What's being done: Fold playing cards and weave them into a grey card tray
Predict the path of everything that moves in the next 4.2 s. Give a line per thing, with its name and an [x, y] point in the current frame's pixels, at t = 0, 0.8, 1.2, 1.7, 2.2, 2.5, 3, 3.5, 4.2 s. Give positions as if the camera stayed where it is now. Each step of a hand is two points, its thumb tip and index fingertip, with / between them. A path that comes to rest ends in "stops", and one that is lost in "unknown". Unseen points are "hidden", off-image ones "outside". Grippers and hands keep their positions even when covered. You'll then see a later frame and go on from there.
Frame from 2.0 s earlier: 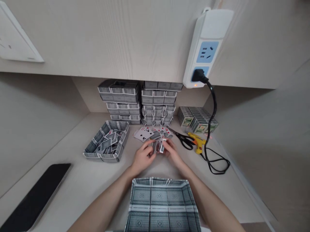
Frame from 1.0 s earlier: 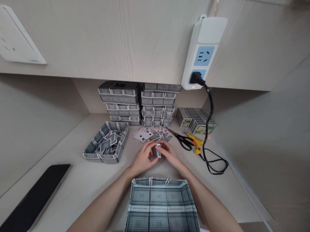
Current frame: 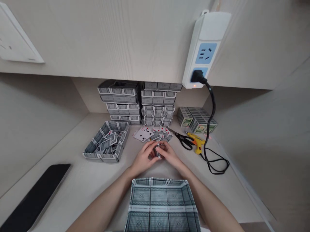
left hand: [159, 158]/[158, 144] [159, 158]/[159, 144] [157, 152]/[157, 141] [157, 152]/[154, 138] [154, 155]/[160, 143] [152, 155]/[158, 144] [158, 158]/[160, 145] [159, 158]/[161, 145] [160, 160]/[159, 148]
right hand: [157, 150]/[158, 144] [159, 152]/[159, 141] [154, 159]/[155, 143] [160, 148]/[159, 138] [159, 149]/[157, 149] [158, 152]/[157, 150] [158, 151]/[160, 152] [158, 150]/[158, 153] [155, 155]/[158, 156]

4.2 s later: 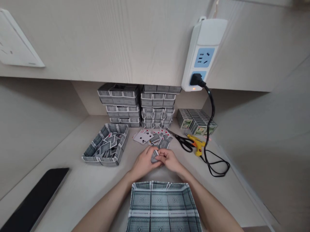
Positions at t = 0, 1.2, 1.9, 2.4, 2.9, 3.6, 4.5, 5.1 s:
folded grey card unit: [155, 157] [157, 152] [159, 163] stops
black five playing card: [143, 138] [143, 138] [147, 140] [148, 142] [160, 142] [159, 145] [159, 145] [157, 149]
three of spades playing card: hidden hidden hidden hidden hidden [145, 143] [158, 146] [155, 147]
left hand: [160, 163]/[159, 151] [157, 158]/[156, 148] [145, 148]/[146, 140] [143, 146]/[145, 141] [154, 154]/[156, 145] [142, 145]/[144, 142] [153, 152]/[154, 145] [151, 147]/[151, 147]
right hand: [155, 158]/[158, 158] [172, 140]/[172, 138] [159, 151]/[158, 152] [163, 145]/[160, 150] [167, 145]/[167, 145] [165, 145]/[166, 145] [161, 148]/[161, 144] [161, 148]/[159, 149]

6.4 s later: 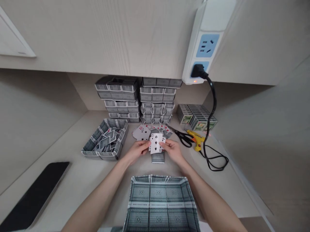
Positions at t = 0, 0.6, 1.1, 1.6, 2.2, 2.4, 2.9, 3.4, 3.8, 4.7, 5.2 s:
left hand: [151, 143]/[151, 149] [154, 144]/[153, 147] [153, 145]/[153, 148] [151, 144]/[150, 151] [150, 144]/[148, 151] [152, 145]/[150, 151] [155, 147]/[156, 148] [157, 151]/[159, 148] [154, 148]/[155, 147] [154, 147]/[153, 151] [155, 144]/[154, 148]
right hand: [161, 144]/[158, 142] [160, 146]/[158, 146] [159, 147]/[157, 148] [157, 149]/[157, 150] [158, 146]/[155, 147] [158, 145]/[157, 147] [159, 145]/[158, 146] [160, 145]/[159, 148] [159, 144]/[157, 146] [159, 145]/[158, 150] [163, 140]/[156, 150]

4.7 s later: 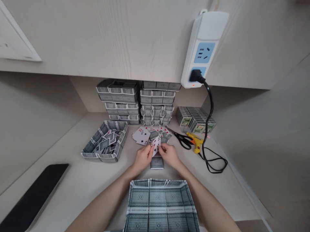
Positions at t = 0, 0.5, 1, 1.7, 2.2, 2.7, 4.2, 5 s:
black five playing card: [156, 146] [157, 146] [157, 148] [156, 149] [156, 149] [155, 149] [156, 157] [156, 158]
three of spades playing card: [155, 146] [156, 146] [156, 148] [155, 149] [155, 149] [154, 150] [155, 159] [156, 159]
left hand: [154, 149]/[153, 153] [154, 146]/[154, 150] [155, 146]/[156, 148] [151, 145]/[151, 142] [150, 145]/[151, 140] [150, 145]/[151, 141] [152, 150]/[154, 151] [155, 149]/[153, 155]
right hand: [159, 147]/[158, 151] [162, 142]/[156, 152] [159, 145]/[157, 143] [159, 145]/[157, 142] [159, 145]/[157, 143] [158, 145]/[157, 144] [157, 145]/[157, 154] [157, 148]/[161, 155]

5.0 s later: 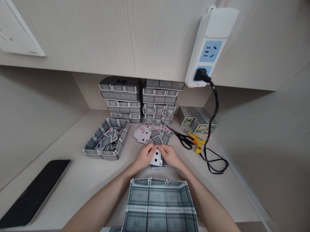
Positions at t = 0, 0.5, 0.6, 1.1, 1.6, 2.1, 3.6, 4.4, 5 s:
black five playing card: [157, 157] [156, 157] [156, 155] [156, 144] [156, 144] [157, 147] [155, 149] stops
three of spades playing card: [156, 158] [155, 157] [155, 156] [156, 144] [155, 143] [157, 146] [155, 148] [155, 151] [156, 150]
left hand: [157, 148]/[154, 154] [156, 145]/[153, 152] [156, 145]/[152, 151] [155, 145]/[154, 145] stops
right hand: [158, 147]/[162, 154] [158, 148]/[161, 155] [159, 147]/[161, 154] [161, 144]/[160, 146] [161, 143]/[161, 145] [161, 143]/[160, 143] [159, 144]/[158, 143] [161, 142]/[154, 148] [159, 143]/[157, 149]

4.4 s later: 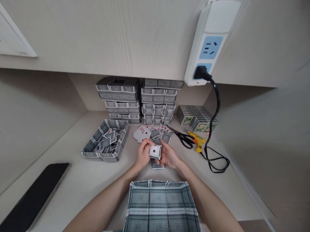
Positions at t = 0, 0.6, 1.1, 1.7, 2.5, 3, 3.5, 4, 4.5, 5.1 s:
black five playing card: [155, 151] [156, 151] [156, 150] [157, 152] [154, 152] [158, 144] [155, 148] [156, 151] [145, 142] [155, 146]
three of spades playing card: [155, 151] [156, 151] [156, 150] [157, 152] [154, 152] [158, 143] [155, 148] [156, 151] [162, 143] [160, 145]
left hand: [150, 146]/[153, 146] [151, 144]/[155, 145] [156, 146]/[158, 143] [155, 146]/[158, 145] [152, 144]/[153, 152] [155, 145]/[153, 137] [150, 143]/[152, 139] [153, 147]/[159, 142] [148, 142]/[147, 139] [156, 152]/[154, 153]
right hand: [161, 142]/[154, 149] [160, 143]/[157, 149] [159, 144]/[156, 150] [158, 145]/[157, 153] [155, 148]/[153, 155] [158, 145]/[157, 144] [159, 148]/[159, 147] [158, 150]/[156, 145] [165, 140]/[161, 141] [162, 145]/[159, 139]

